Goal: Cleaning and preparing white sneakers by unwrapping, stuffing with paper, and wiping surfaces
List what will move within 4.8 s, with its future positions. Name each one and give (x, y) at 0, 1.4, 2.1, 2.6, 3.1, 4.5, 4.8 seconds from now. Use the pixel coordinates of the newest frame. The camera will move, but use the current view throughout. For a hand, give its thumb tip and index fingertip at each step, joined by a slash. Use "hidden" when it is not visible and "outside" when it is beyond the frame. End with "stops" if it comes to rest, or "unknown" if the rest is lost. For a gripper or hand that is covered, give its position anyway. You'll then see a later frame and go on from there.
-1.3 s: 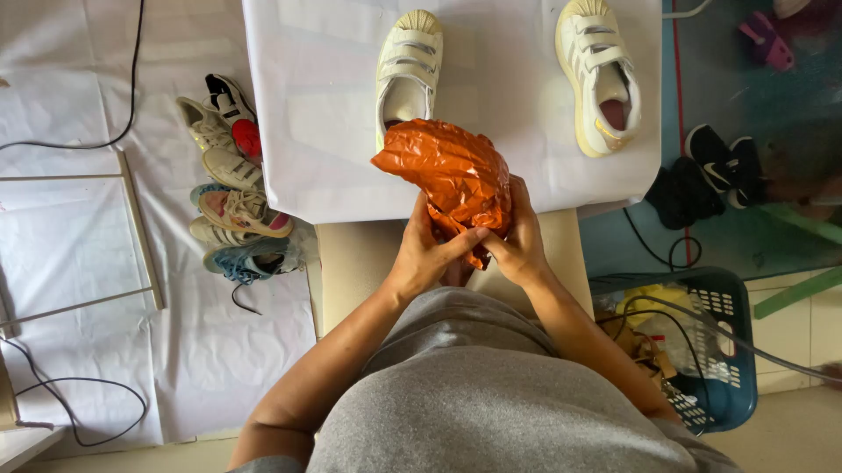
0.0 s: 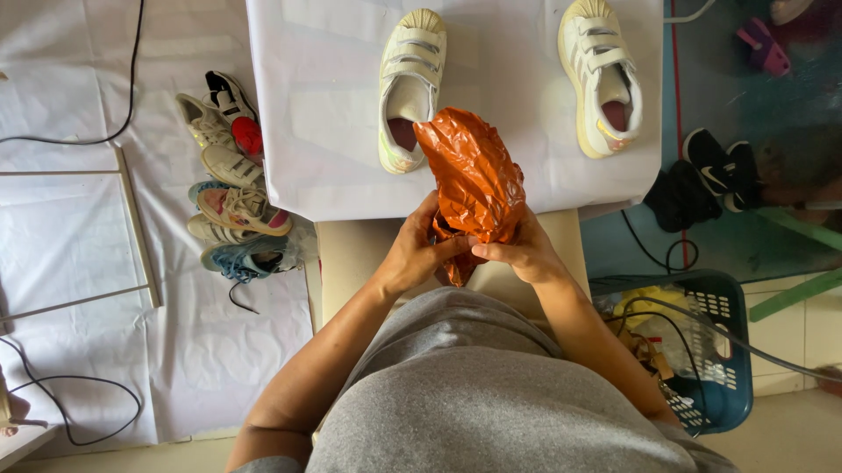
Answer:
orange plastic bag: (471, 184) (494, 176) (479, 180) (475, 181) (500, 168) (453, 181) (451, 182)
left hand: (487, 242)/(471, 213) (480, 231)/(490, 194) (456, 181)/(476, 206) (463, 197)/(478, 217) (466, 189)/(479, 177) (448, 187)/(461, 187) (442, 184)/(435, 179)
right hand: (471, 252)/(479, 200) (486, 231)/(494, 189) (474, 235)/(487, 187) (473, 224)/(487, 177) (482, 209)/(500, 173) (444, 241)/(481, 162) (440, 239)/(476, 173)

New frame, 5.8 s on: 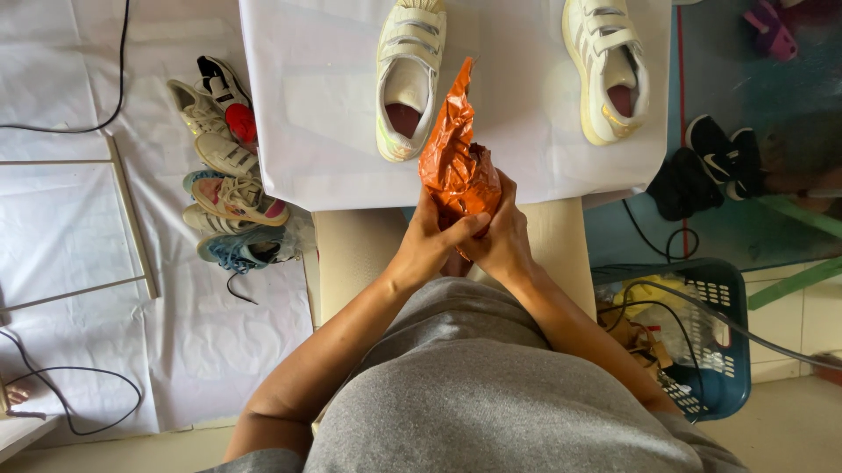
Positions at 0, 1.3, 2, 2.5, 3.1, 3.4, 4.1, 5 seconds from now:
orange plastic bag: (459, 164) (456, 152) (476, 230) (487, 215) (462, 193) (459, 188) (465, 180) (478, 187)
left hand: (489, 215)/(466, 174) (459, 209)/(429, 183) (479, 258)/(480, 211) (499, 242)/(490, 194) (462, 185)/(452, 156) (458, 184)/(443, 163) (470, 183)/(456, 155) (432, 184)/(447, 158)
right hand: (456, 222)/(493, 166) (452, 230)/(488, 164) (485, 211)/(468, 193) (501, 188)/(497, 167) (476, 190)/(492, 137) (467, 195)/(493, 144) (438, 231)/(481, 173) (471, 216)/(477, 174)

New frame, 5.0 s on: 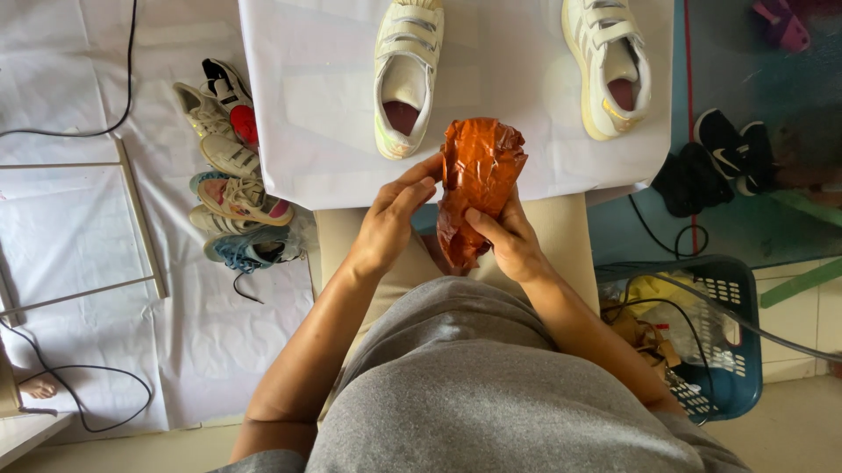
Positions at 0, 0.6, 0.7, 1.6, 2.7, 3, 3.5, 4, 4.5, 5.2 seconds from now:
orange plastic bag: (476, 184) (470, 208) (465, 211) (411, 180) (425, 182) (440, 183) (471, 203) (495, 203) (479, 201) (472, 201)
left hand: (429, 181)/(445, 155) (473, 215)/(437, 139) (484, 210)/(472, 188) (436, 174)/(419, 153) (421, 160)/(410, 151) (451, 174)/(438, 166) (521, 216)/(501, 193) (518, 232)/(494, 191) (507, 230)/(470, 191) (508, 237)/(464, 191)
right hand: (469, 213)/(475, 171) (486, 234)/(465, 204) (480, 236)/(461, 202) (443, 239)/(429, 210) (445, 250)/(432, 243) (465, 224)/(461, 196) (520, 195)/(488, 200) (533, 199)/(497, 193) (530, 211)/(479, 193) (453, 271)/(462, 221)

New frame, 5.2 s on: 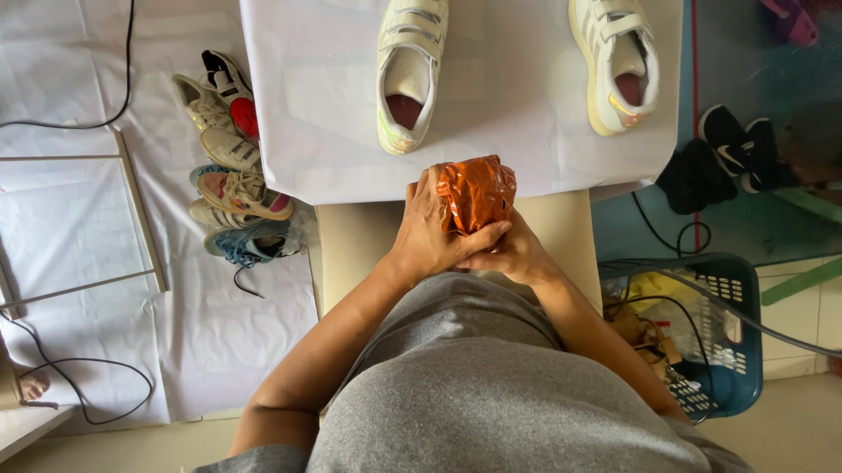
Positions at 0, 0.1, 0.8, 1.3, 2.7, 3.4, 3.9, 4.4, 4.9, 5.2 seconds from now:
orange plastic bag: (474, 194) (475, 193) (470, 184) (454, 179) (476, 177) (461, 159) (489, 224) (492, 219) (455, 193) (451, 181)
left hand: (510, 231)/(466, 184) (510, 234)/(467, 186) (501, 222)/(460, 165) (481, 207)/(468, 168) (482, 243)/(469, 220) (471, 227)/(455, 198) (487, 263)/(481, 218) (501, 253)/(495, 214) (498, 201)/(486, 191) (492, 200)/(484, 186)
right hand: (454, 266)/(464, 215) (455, 263)/(465, 215) (459, 249)/(473, 184) (483, 204)/(462, 197) (492, 197)/(495, 202) (495, 219)/(497, 172) (473, 239)/(480, 192) (551, 185)/(506, 178) (488, 188)/(470, 154) (422, 241)/(461, 162)

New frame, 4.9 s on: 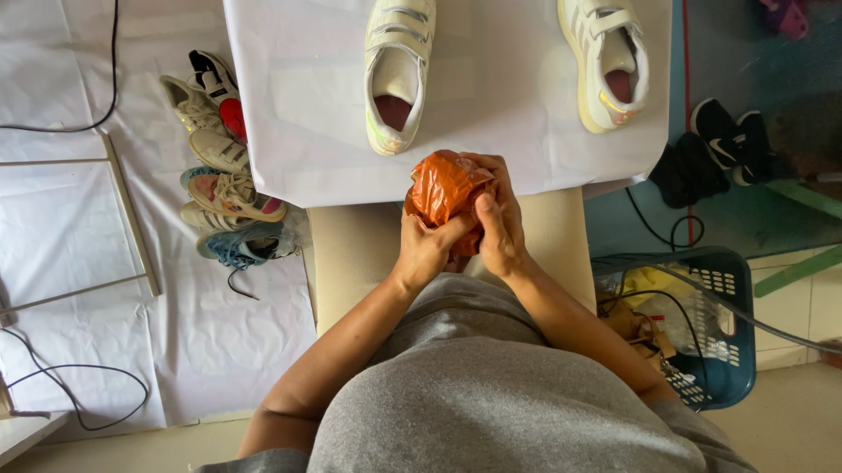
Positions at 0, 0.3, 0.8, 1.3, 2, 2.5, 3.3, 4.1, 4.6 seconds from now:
orange plastic bag: (447, 197) (444, 185) (446, 172) (421, 161) (454, 168) (454, 177) (470, 189) (470, 213) (470, 227)
left hand: (491, 205)/(479, 195) (485, 204)/(477, 190) (479, 197)/(467, 168) (451, 160)/(430, 141) (491, 201)/(468, 161) (466, 217)/(455, 190) (490, 211)/(473, 171) (502, 239)/(501, 193) (496, 214)/(489, 178)
right hand: (481, 192)/(462, 157) (415, 247)/(453, 165) (437, 246)/(487, 133) (460, 197)/(464, 181) (500, 157)/(496, 170) (497, 182)/(479, 190) (479, 219)/(492, 145) (487, 238)/(465, 170) (571, 238)/(507, 159)

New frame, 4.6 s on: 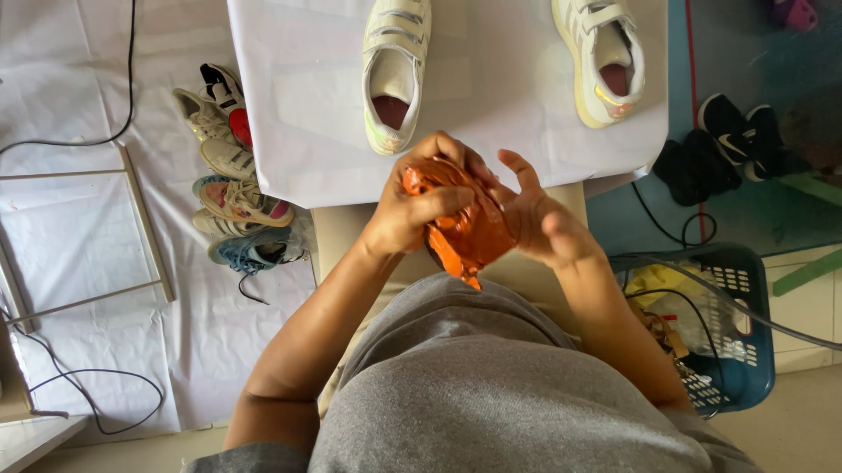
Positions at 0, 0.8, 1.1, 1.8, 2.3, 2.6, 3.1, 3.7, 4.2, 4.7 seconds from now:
orange plastic bag: (460, 221) (480, 218) (471, 156) (484, 156) (496, 138) (516, 144) (471, 144) (470, 145) (491, 153) (541, 170)
left hand: (481, 205)/(475, 170) (515, 214)/(515, 198) (496, 146)/(488, 129) (512, 147)/(529, 120) (521, 180)/(488, 73) (484, 156)/(485, 113) (477, 144)/(455, 100) (443, 124)/(427, 104) (467, 144)/(466, 125) (538, 164)/(524, 137)
right hand: (562, 229)/(499, 155) (470, 229)/(466, 173) (450, 224)/(454, 181) (448, 201)/(449, 201) (457, 181)/(455, 188) (469, 175)/(472, 166) (428, 196)/(463, 139) (490, 171)/(493, 133) (491, 179)/(510, 129) (540, 202)/(560, 147)

